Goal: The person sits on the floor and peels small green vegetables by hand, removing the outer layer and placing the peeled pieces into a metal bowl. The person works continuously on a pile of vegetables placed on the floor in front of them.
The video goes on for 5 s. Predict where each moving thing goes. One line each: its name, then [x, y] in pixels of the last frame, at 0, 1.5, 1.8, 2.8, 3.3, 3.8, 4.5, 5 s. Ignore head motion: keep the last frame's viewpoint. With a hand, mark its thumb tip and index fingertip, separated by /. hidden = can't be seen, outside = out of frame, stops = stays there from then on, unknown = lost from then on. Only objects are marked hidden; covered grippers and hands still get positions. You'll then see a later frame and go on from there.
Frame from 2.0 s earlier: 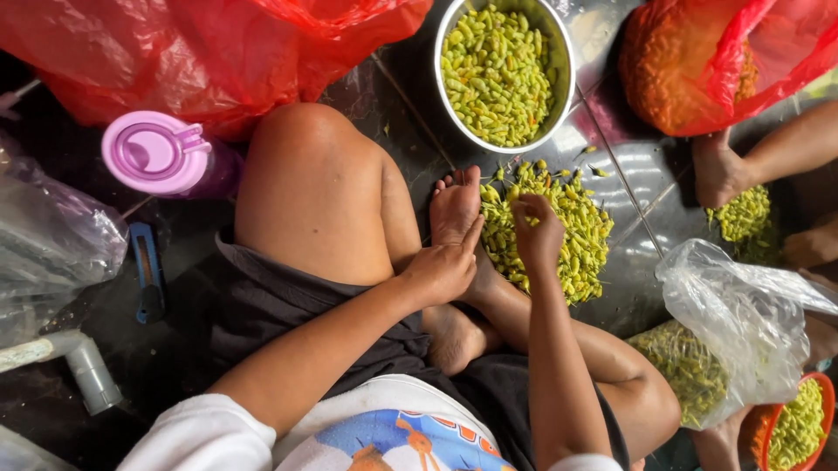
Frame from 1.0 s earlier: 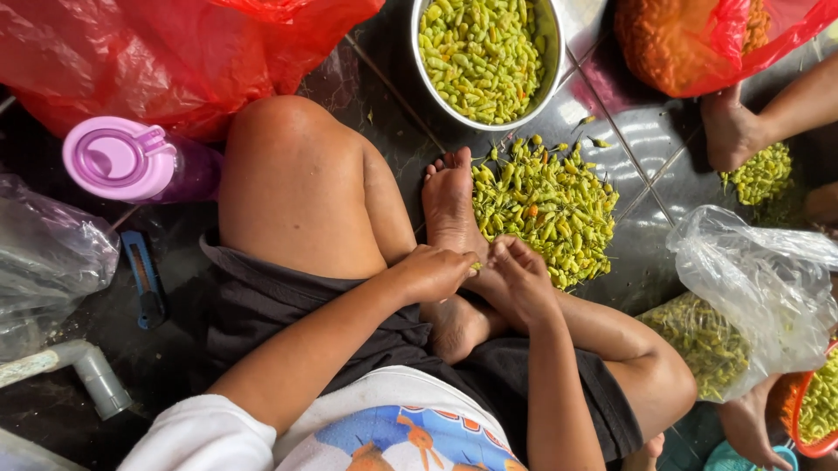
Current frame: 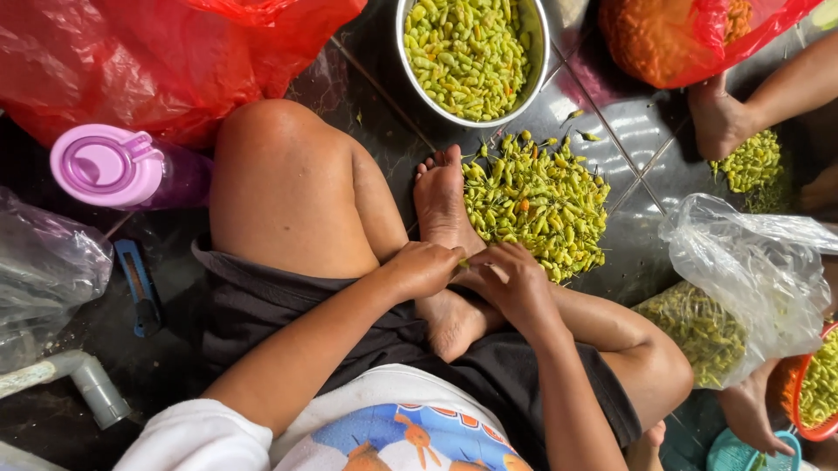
small green chili: hidden [491, 186] [475, 253] [454, 268] [459, 275] [464, 269] [468, 264] [570, 27]
left hand: [456, 271]/[463, 254] [468, 269]/[460, 257] [459, 269]/[458, 255] [449, 280]/[444, 277] [451, 284]/[447, 285] [457, 277]/[462, 266] [477, 294]/[486, 250] [477, 227]/[484, 214]
right hand: [479, 269]/[472, 263] [481, 185]/[484, 174] [490, 255]/[482, 241] [453, 274]/[461, 266] [522, 217]/[519, 207] [518, 219]/[522, 209] [475, 231]/[465, 233] [556, 49]/[577, 24]

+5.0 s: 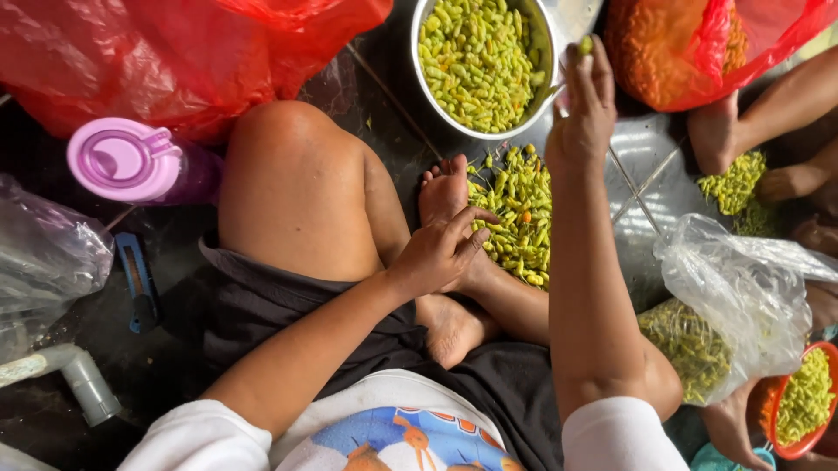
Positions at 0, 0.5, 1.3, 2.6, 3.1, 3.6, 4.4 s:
left hand: [488, 236]/[494, 223] [490, 250]/[487, 235] [482, 249]/[476, 248] [483, 256]/[473, 247] [483, 265]/[473, 259] [481, 270]/[472, 267] [480, 259]/[470, 258]
right hand: [571, 67]/[591, 44] [502, 252]/[503, 239] [492, 257]/[490, 255] [496, 254]/[496, 244] [488, 254]/[490, 247] [504, 248]/[495, 248] [498, 201]/[499, 196]

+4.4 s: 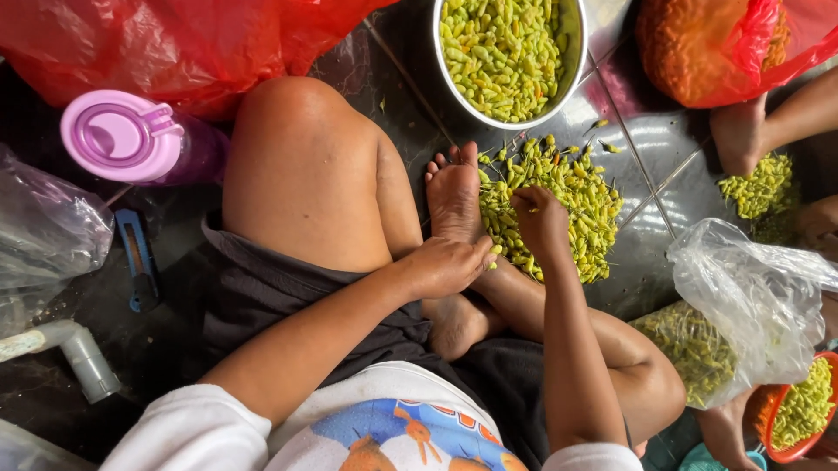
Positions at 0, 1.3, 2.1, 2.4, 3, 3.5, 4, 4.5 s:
small green chili: hidden hidden [512, 172] [498, 268] [468, 276] [470, 301] [476, 291] [479, 284]
left hand: [494, 259]/[483, 256] [472, 281]/[479, 270] [485, 276]/[474, 267] [476, 276]/[472, 265] [459, 287]/[452, 278] [464, 309]/[445, 319] [471, 298]/[463, 298] [493, 302]/[493, 269]
right hand: [514, 198]/[515, 192] [488, 280]/[482, 281] [506, 181]/[512, 174] [513, 276]/[508, 257] [471, 284]/[476, 279] [481, 303]/[487, 303] [533, 239]/[530, 213] [496, 253]/[479, 245]

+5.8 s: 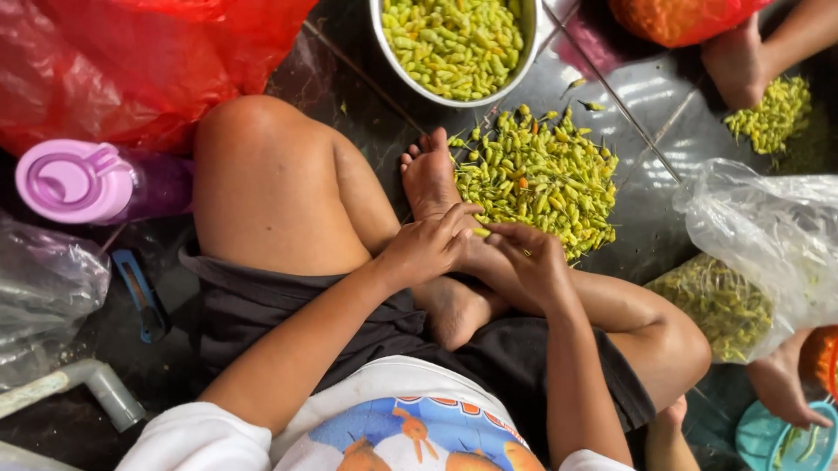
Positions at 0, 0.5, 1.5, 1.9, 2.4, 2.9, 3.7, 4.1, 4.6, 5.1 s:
small green chili: hidden hidden [497, 205] [482, 227] [477, 240] [477, 241] hidden hidden hidden hidden
small green chili: hidden hidden hidden hidden hidden hidden hidden hidden [499, 196] [482, 222]
left hand: [468, 235]/[482, 203] [482, 236]/[474, 226] [474, 218]/[468, 219] [482, 235]/[470, 226] [482, 247]/[474, 242] [482, 251]/[473, 248] [456, 207]/[455, 213] [455, 197]/[460, 214] [460, 200]/[463, 211] [479, 231]/[474, 226]
right hand: [488, 237]/[487, 228] [484, 237]/[480, 235] [493, 202]/[493, 200] [496, 232]/[497, 224] [487, 244]/[487, 238] [531, 215]/[527, 195] [542, 134]/[538, 113] [468, 204]/[463, 184] [496, 194]/[497, 186] [493, 222]/[491, 211]

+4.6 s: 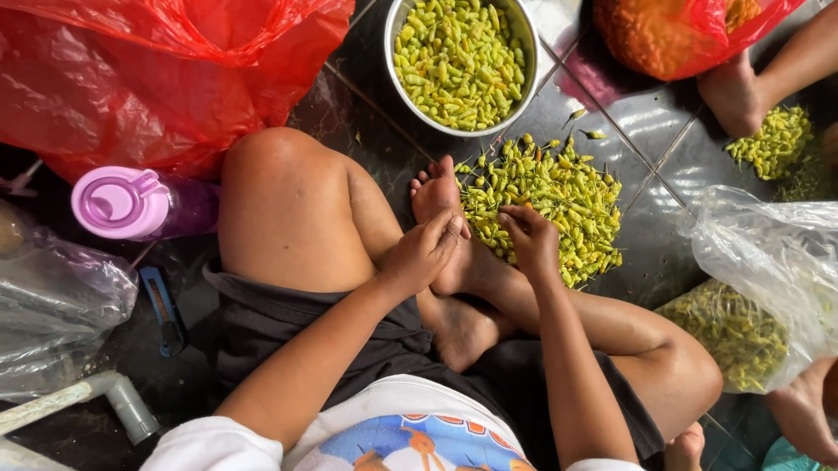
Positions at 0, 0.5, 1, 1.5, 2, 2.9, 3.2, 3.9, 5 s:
small green chili: [504, 217] [486, 241] [474, 264] [479, 269] [477, 270] [473, 267] [471, 266] hidden hidden
small green chili: hidden hidden hidden hidden hidden hidden hidden [464, 186] [489, 256]
left hand: [465, 219]/[468, 230] [483, 249]/[479, 245] [480, 270]/[474, 256] [479, 275]/[478, 268] [479, 278]/[472, 274] [469, 278]/[465, 258] [476, 286]/[464, 266] [469, 240]/[460, 260] [484, 263]/[475, 254]
right hand: [501, 215]/[502, 208] [497, 241]/[495, 230] [487, 262]/[480, 255] [482, 264]/[477, 260] [488, 275]/[488, 274] [467, 259]/[459, 249] [474, 249]/[464, 238] [457, 193]/[450, 170] [494, 258]/[497, 249]

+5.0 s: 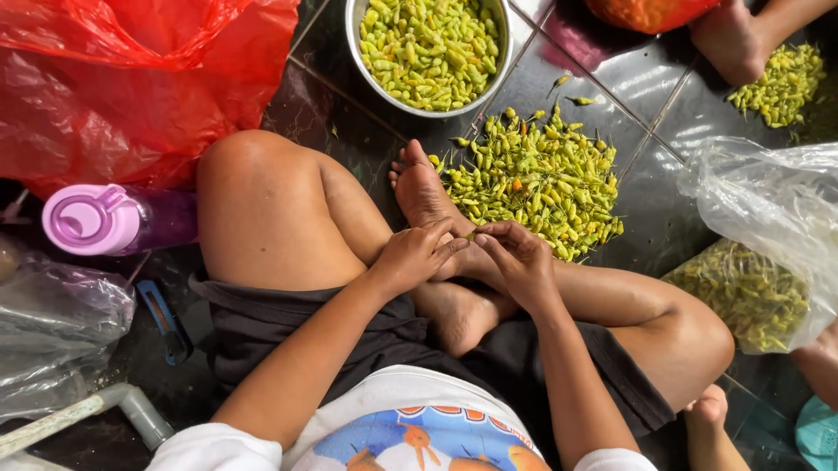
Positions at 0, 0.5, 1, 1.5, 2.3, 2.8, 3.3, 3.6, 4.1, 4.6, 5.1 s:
small green chili: hidden hidden hidden [431, 161] [453, 251] [456, 262] [459, 256] [457, 257] [489, 179] hidden hidden
small green chili: hidden hidden hidden hidden hidden hidden hidden hidden hidden [462, 177] [485, 222]
left hand: [465, 244]/[457, 237] [467, 242]/[462, 237] [460, 246]/[456, 243] [461, 243]/[455, 242] [455, 263]/[454, 251] [455, 265]/[452, 267] [460, 264]/[449, 263] [453, 266]/[451, 262] [454, 278]/[444, 277] [446, 280]/[439, 273] [449, 270]/[445, 259]
right hand: [474, 238]/[477, 229] [473, 237]/[470, 235] [449, 170]/[446, 153] [437, 171]/[435, 157] [465, 254]/[462, 245] [450, 254]/[449, 255] [485, 231]/[481, 216] [458, 258]/[457, 246] [497, 183]/[493, 171] [451, 181]/[454, 171] [479, 234]/[488, 197]

